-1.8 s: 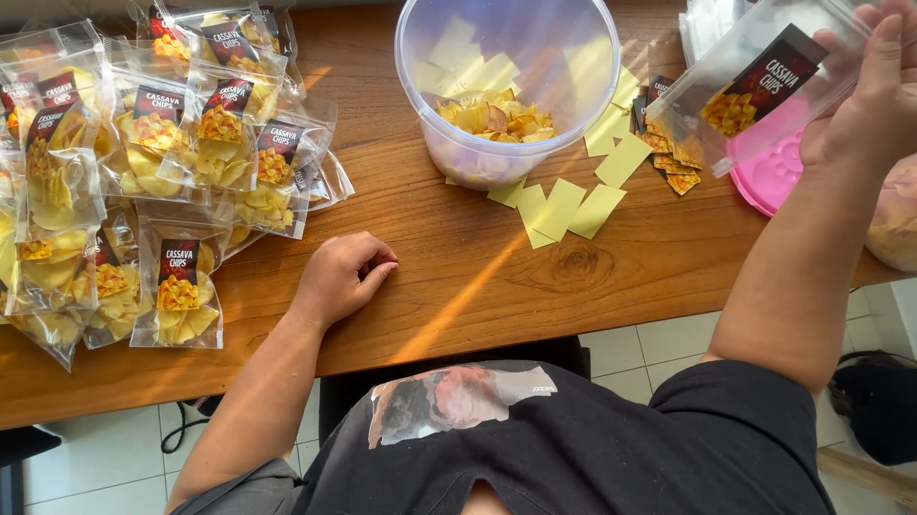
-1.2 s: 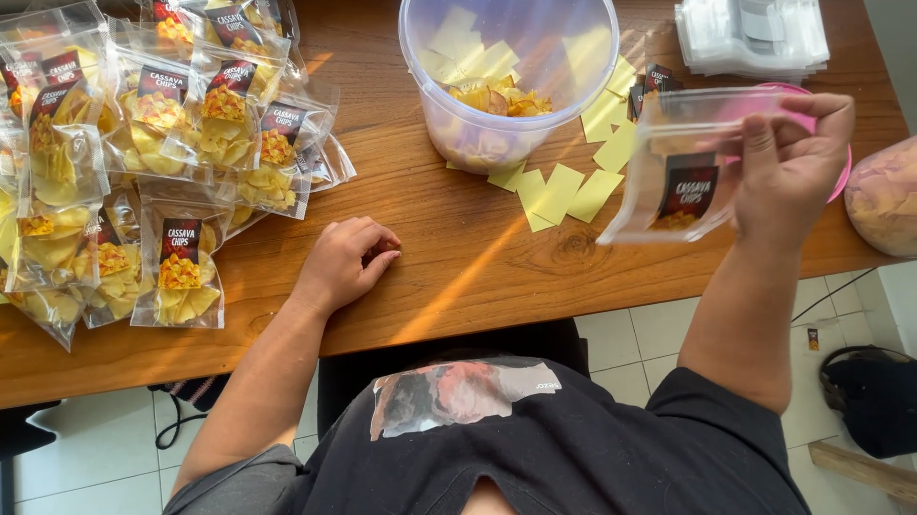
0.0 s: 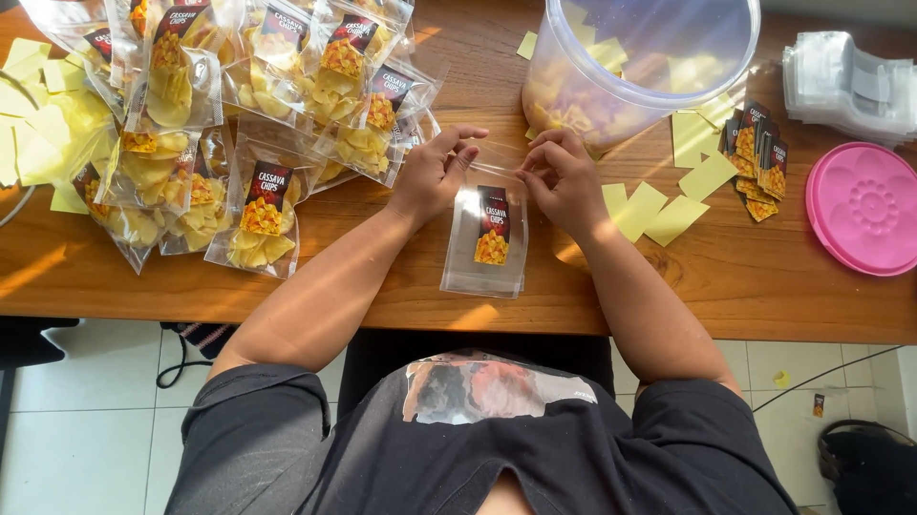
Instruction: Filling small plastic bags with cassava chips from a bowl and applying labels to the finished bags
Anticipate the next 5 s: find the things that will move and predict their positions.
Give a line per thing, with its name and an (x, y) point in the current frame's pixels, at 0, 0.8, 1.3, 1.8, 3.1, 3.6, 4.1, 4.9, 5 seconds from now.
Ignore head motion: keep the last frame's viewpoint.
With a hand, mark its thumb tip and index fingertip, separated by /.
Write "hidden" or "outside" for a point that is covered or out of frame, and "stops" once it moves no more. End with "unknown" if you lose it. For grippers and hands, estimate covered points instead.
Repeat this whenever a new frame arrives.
clear zip bag with cassava chips label: (489, 229) (516, 196) (525, 211) (494, 183) (504, 113) (503, 116) (507, 116) (490, 113) (502, 115)
clear zip bag with cassava chips label: hidden (466, 120) (494, 185) stops
left hand: (473, 148)/(485, 136) (465, 156)/(449, 148) (491, 239)/(483, 222) (448, 182)/(431, 166) (535, 192)/(509, 186) (532, 184)/(515, 188) (529, 175)/(518, 186) (516, 172)/(505, 176) (518, 169)/(508, 176)
right hand: (518, 169)/(527, 168) (576, 158)/(603, 146) (589, 176)/(609, 172) (549, 202)/(546, 178) (527, 180)/(524, 143) (531, 174)/(527, 143) (531, 176)/(529, 143) (523, 165)/(533, 188) (528, 164)/(542, 185)

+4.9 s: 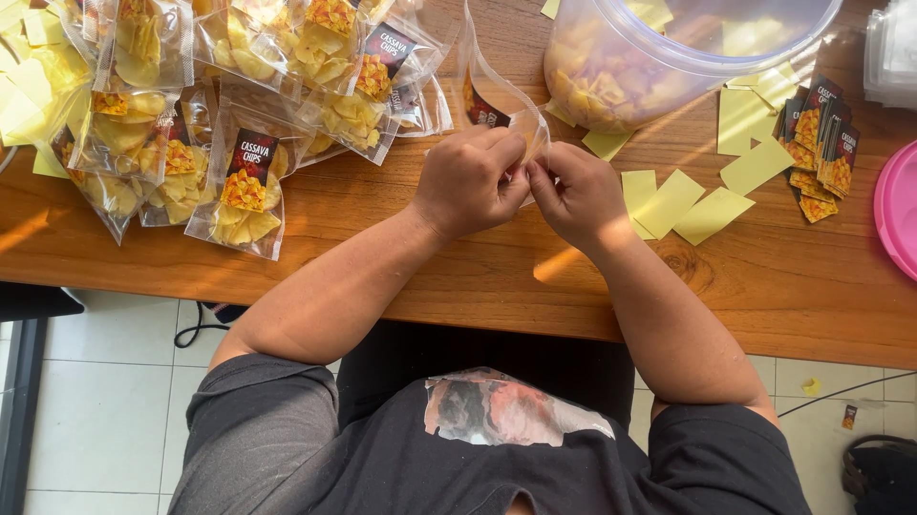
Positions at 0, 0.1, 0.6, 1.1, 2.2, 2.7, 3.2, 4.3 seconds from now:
clear zip bag with cassava chips label: (496, 94) (510, 97) (514, 99) (513, 78) (486, 81) (498, 85) (507, 86) (506, 113)
left hand: (521, 165)/(509, 170) (524, 163)/(512, 169) (521, 157)/(508, 171) (506, 142)/(486, 165) (528, 169)/(508, 180) (539, 186)/(518, 186) (546, 195)/(523, 194) (526, 153)/(565, 144)
right hand: (532, 157)/(543, 183) (539, 155)/(553, 181) (546, 152)/(563, 181) (553, 142)/(530, 167) (530, 180)/(518, 117) (519, 210)/(511, 122) (508, 192)/(547, 91) (514, 217)/(494, 184)

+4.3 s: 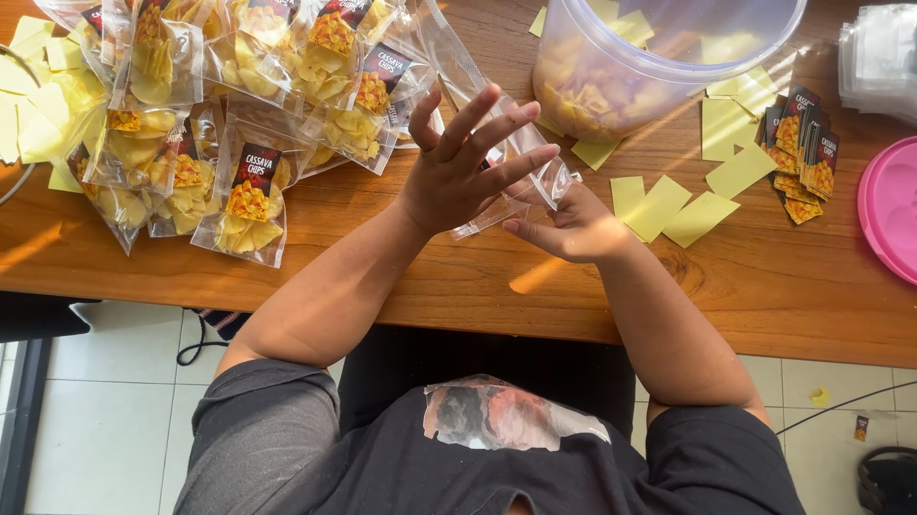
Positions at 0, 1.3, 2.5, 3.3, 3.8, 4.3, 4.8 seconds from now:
clear zip bag with cassava chips label: (494, 122) (521, 198) (543, 215) (540, 188) stops
translucent plastic tub of chips: (656, 49) (683, 71) (669, 113) (654, 102) (649, 99) (650, 97) (660, 89)
left hand: (514, 159)/(550, 149) (520, 254)/(546, 158) (559, 265)/(563, 167) (562, 236)/(558, 149) (561, 226)/(550, 137) (558, 231)/(547, 138) (562, 231)/(553, 143)
right hand: (506, 221)/(485, 189) (586, 166)/(594, 159) (581, 144)/(639, 76) (592, 111)/(627, 69) (603, 104)/(647, 75) (615, 103)/(642, 68) (605, 110)/(641, 73)

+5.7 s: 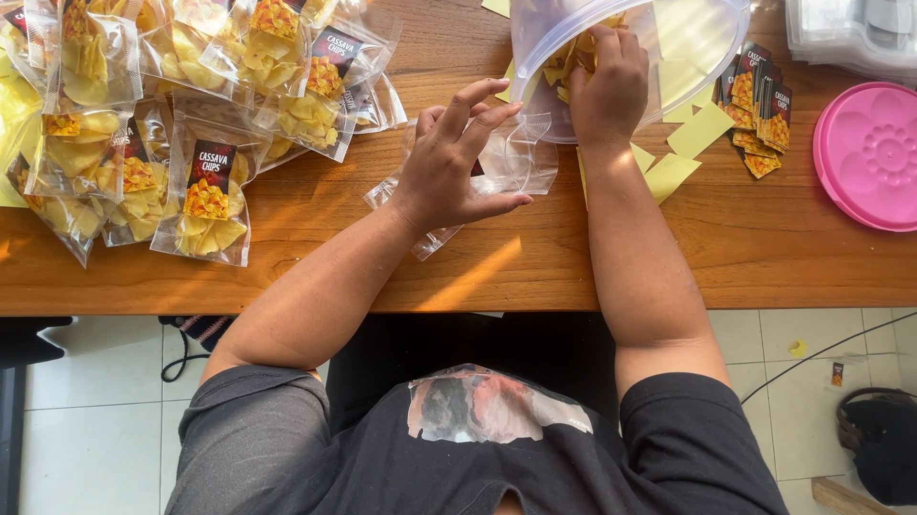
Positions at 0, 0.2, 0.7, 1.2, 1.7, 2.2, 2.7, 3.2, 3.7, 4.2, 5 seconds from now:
clear zip bag with cassava chips label: (507, 157) (509, 161) (504, 158) (482, 133) (483, 128) (477, 128) (477, 130) (476, 131) (487, 138) (482, 143) (486, 152)
translucent plastic tub of chips: (625, 46) (631, 47) (625, 44) (593, 34) (593, 34) (593, 34) (593, 34) (593, 34) (593, 34) (604, 42) (607, 46)
handful of yellow cassava chips: hidden (591, 55) (601, 42) (574, 75) (541, 101) (531, 116) (521, 122) (517, 120) hidden hidden hidden
left hand: (531, 203)/(517, 112) (533, 207)/(524, 117) (530, 204)/(517, 113) (520, 170)/(485, 86) (521, 162)/(484, 80) (519, 168)/(486, 82) (517, 169)/(486, 83) (518, 170)/(486, 83) (517, 179)/(490, 87) (517, 180)/(489, 93) (519, 192)/(497, 105)
right hand: (588, 65)/(593, 32) (588, 54)/(591, 37) (594, 56)/(610, 37) (584, 86)/(603, 73) (538, 119)/(573, 111) (530, 141)/(557, 126) (524, 141)/(532, 123) (529, 141)/(527, 136) (549, 100)/(573, 120) (549, 91)/(560, 55) (554, 76)/(572, 32)

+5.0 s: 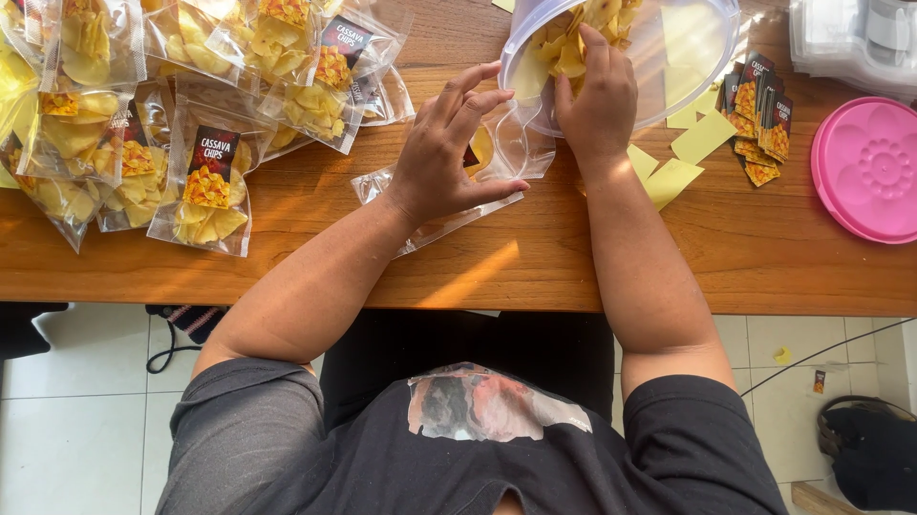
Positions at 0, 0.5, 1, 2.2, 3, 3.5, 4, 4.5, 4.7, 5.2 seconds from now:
clear zip bag with cassava chips label: (497, 146) (500, 147) (496, 147) (490, 130) (490, 132) (483, 130) (476, 130) (481, 132) (481, 134) (488, 136)
translucent plastic tub of chips: (619, 46) (619, 47) (617, 46) (596, 31) (596, 31) (596, 31) (608, 45) (617, 66) stops
handful of yellow cassava chips: hidden hidden (573, 68) (549, 107) (494, 134) hidden hidden hidden hidden hidden
left hand: (529, 187)/(510, 98) (530, 189)/(510, 99) (526, 190)/(510, 101) (524, 172)/(499, 81) (527, 172)/(504, 85) (519, 160)/(491, 90) (516, 159)/(482, 82) (516, 161)/(482, 87) (519, 164)/(486, 89) (522, 168)/(494, 94)
right hand: (563, 74)/(584, 30) (565, 76)/(588, 28) (563, 78)/(581, 45) (544, 114)/(560, 95) (539, 126)/(542, 106) (614, 75)/(605, 46) (550, 89)/(578, 28) (563, 78)/(588, 35) (567, 72)/(586, 39) (568, 63)/(588, 57)

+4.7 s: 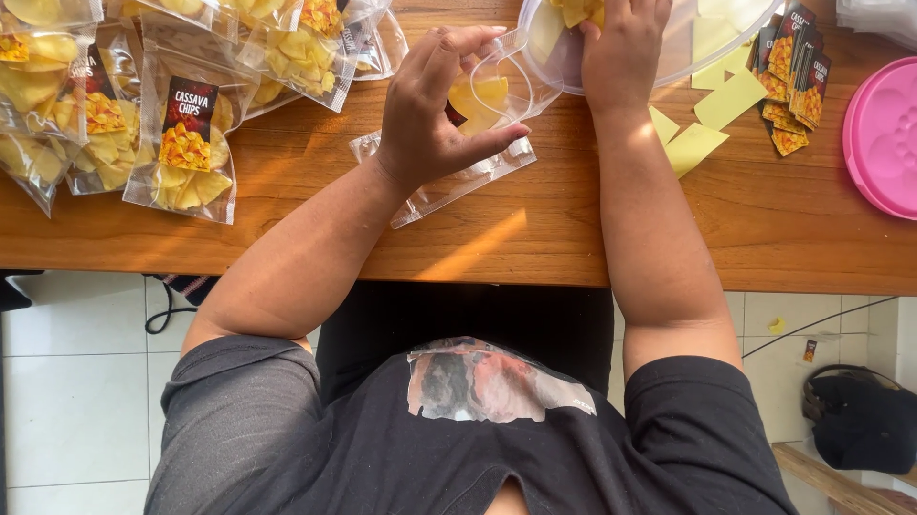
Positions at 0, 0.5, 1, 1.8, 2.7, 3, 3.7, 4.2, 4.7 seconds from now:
clear zip bag with cassava chips label: (487, 94) (495, 97) (490, 92) (491, 98) (488, 101) (491, 96) (492, 97) (454, 62) (442, 84)
translucent plastic tub of chips: (645, 21) (639, 22) (638, 23) (632, 2) stops
handful of yellow cassava chips: hidden hidden hidden (602, 9) (533, 93) (530, 89) (497, 99) hidden hidden
left hand: (529, 130)/(494, 40) (533, 135)/(503, 47) (529, 129)/(498, 38) (531, 136)/(499, 44) (532, 140)/(506, 37) (532, 136)/(505, 35) (535, 140)/(511, 36) (478, 100)/(462, 12) (402, 37)/(439, 8)
right hand: (584, 23)/outside (585, 13)/(608, 6) outside outside (536, 101)/(561, 74) (541, 87)/(548, 60) (538, 101)/(536, 75) (600, 61)/(592, 50) (524, 117)/(528, 66)

